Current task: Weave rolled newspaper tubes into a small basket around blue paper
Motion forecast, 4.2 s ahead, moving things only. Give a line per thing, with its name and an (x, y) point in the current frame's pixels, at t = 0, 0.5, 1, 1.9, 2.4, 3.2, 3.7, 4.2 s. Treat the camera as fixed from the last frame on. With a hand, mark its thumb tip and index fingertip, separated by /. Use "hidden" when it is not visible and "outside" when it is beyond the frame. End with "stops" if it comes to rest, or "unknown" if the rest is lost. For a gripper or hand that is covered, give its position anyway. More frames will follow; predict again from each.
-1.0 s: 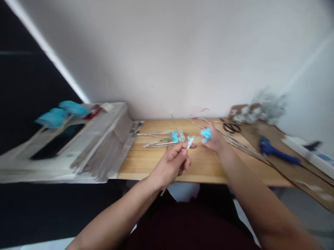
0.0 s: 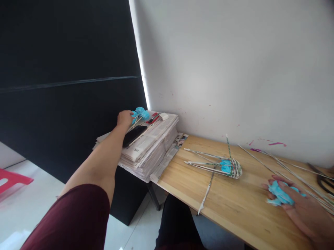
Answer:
crumpled blue paper: (282, 194) (283, 188) (273, 205) (248, 201) (237, 204) (217, 187) (229, 190) (256, 213)
woven newspaper tube basket: (230, 167) (230, 167) (230, 167) (230, 167) (230, 167) (241, 172) (257, 191) (267, 200)
left hand: (134, 118)/(133, 115) (214, 168)/(217, 163) (263, 206)/(286, 194) (243, 201)/(249, 191) (253, 219)/(246, 197) (224, 197)/(217, 178) (233, 199)/(231, 189) (263, 224)/(268, 211)
right hand: (277, 187)/(284, 180) (287, 171)/(283, 175) (265, 182)/(260, 186) (244, 199)/(240, 182) (232, 214)/(241, 176) (236, 177)/(238, 161) (253, 199)/(255, 183) (274, 209)/(285, 201)

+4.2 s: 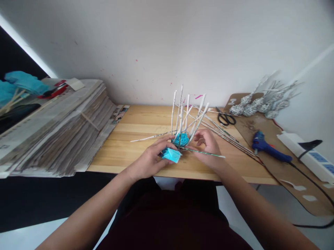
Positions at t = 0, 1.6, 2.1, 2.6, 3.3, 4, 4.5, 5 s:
crumpled blue paper: (171, 155) (168, 131) (183, 140) (180, 139) (175, 136) (175, 135) (175, 138) (177, 136)
woven newspaper tube basket: (182, 142) hidden (180, 146) (176, 146) (174, 143) stops
left hand: (174, 161)/(178, 150) (171, 132)/(167, 124) (181, 144)/(185, 142) (181, 142)/(176, 141) (177, 141)/(175, 137) (179, 138)/(176, 136) (174, 142)/(177, 136) (172, 138)/(177, 134)

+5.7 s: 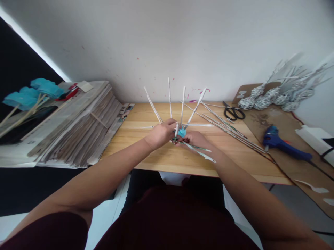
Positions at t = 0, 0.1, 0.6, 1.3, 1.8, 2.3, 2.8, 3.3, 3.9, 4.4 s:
crumpled blue paper: (181, 132) (180, 133) (178, 136) (179, 131) (181, 130) (177, 129) (175, 130) (173, 132) (176, 122) (182, 119)
woven newspaper tube basket: (179, 138) (178, 137) (179, 140) (178, 135) (180, 133) (177, 133) (180, 133) (176, 130) (176, 125) (181, 121)
left hand: (175, 132)/(179, 130) (174, 134)/(179, 133) (176, 138)/(179, 139) (177, 134)/(175, 130) (179, 134)/(176, 127) (177, 133)/(174, 130) (177, 131)/(176, 129) (172, 127)/(175, 124) (175, 132)/(175, 124) (175, 109)/(184, 109)
right hand: (176, 145)/(177, 145) (177, 145)/(177, 145) (178, 144)/(179, 145) (178, 141)/(179, 142) (183, 137)/(180, 132) (177, 138)/(177, 135) (177, 137)/(179, 133) (175, 133)/(174, 128) (175, 125)/(176, 123) (178, 118)/(183, 113)

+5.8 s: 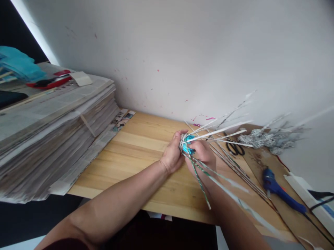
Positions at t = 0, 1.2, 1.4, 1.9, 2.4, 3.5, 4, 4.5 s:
crumpled blue paper: (188, 144) (180, 137) (175, 134) (180, 137) (190, 146) (188, 146) stops
woven newspaper tube basket: (186, 145) (180, 141) (176, 138) (179, 139) (190, 148) (186, 149) stops
left hand: (179, 131)/(187, 132) (166, 127)/(185, 131) (164, 126)/(182, 129) (167, 122)/(184, 126) (184, 130)/(190, 135) (183, 133)/(188, 140) (175, 129)/(187, 136) (175, 127)/(187, 137)
right hand: (187, 151)/(187, 149) (191, 144)/(191, 133) (191, 147)/(191, 152) (184, 150)/(187, 137) (183, 153)/(184, 139) (180, 145)/(180, 145) unknown

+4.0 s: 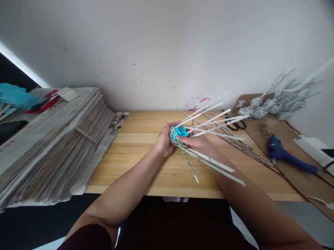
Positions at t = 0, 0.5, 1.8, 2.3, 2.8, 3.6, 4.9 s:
crumpled blue paper: (180, 133) (180, 131) (175, 127) (177, 125) (174, 124) (170, 121) (183, 122)
woven newspaper tube basket: (178, 135) (179, 134) (174, 130) (176, 128) (173, 127) (170, 126) (180, 124)
left hand: (166, 120)/(179, 123) (165, 118)/(179, 124) (164, 118)/(180, 123) (164, 117)/(173, 116) (164, 119)/(179, 118) (158, 118)/(177, 117) (181, 125)/(173, 113)

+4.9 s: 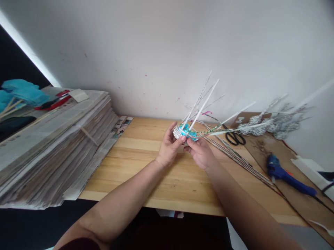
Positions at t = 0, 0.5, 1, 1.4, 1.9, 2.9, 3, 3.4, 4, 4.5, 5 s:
crumpled blue paper: (187, 133) (181, 131) (183, 134) (180, 133) (182, 133) (183, 135) (183, 135) (183, 134) (183, 136) (183, 136) (177, 132)
woven newspaper tube basket: (185, 134) (181, 134) (182, 137) (180, 137) (181, 137) (182, 138) (182, 138) (182, 137) (182, 139) (182, 138) (177, 135)
left hand: (186, 136)/(177, 123) (176, 128)/(178, 128) (177, 130)/(181, 126) (180, 131)/(182, 131) (177, 128)/(184, 131) (181, 140)/(183, 127) (182, 141)/(183, 127) (184, 140)/(183, 124) (186, 143)/(184, 124) (187, 141)/(182, 129) (187, 137)/(177, 129)
right hand: (186, 138)/(183, 135) (185, 139)/(181, 138) (183, 138)/(184, 138) (184, 138)/(185, 136) (188, 138)/(191, 136) (190, 141)/(184, 141) (189, 141)/(184, 139) (189, 139)/(187, 137) (188, 139)/(184, 135) (187, 137)/(186, 137) (192, 140)/(191, 139)

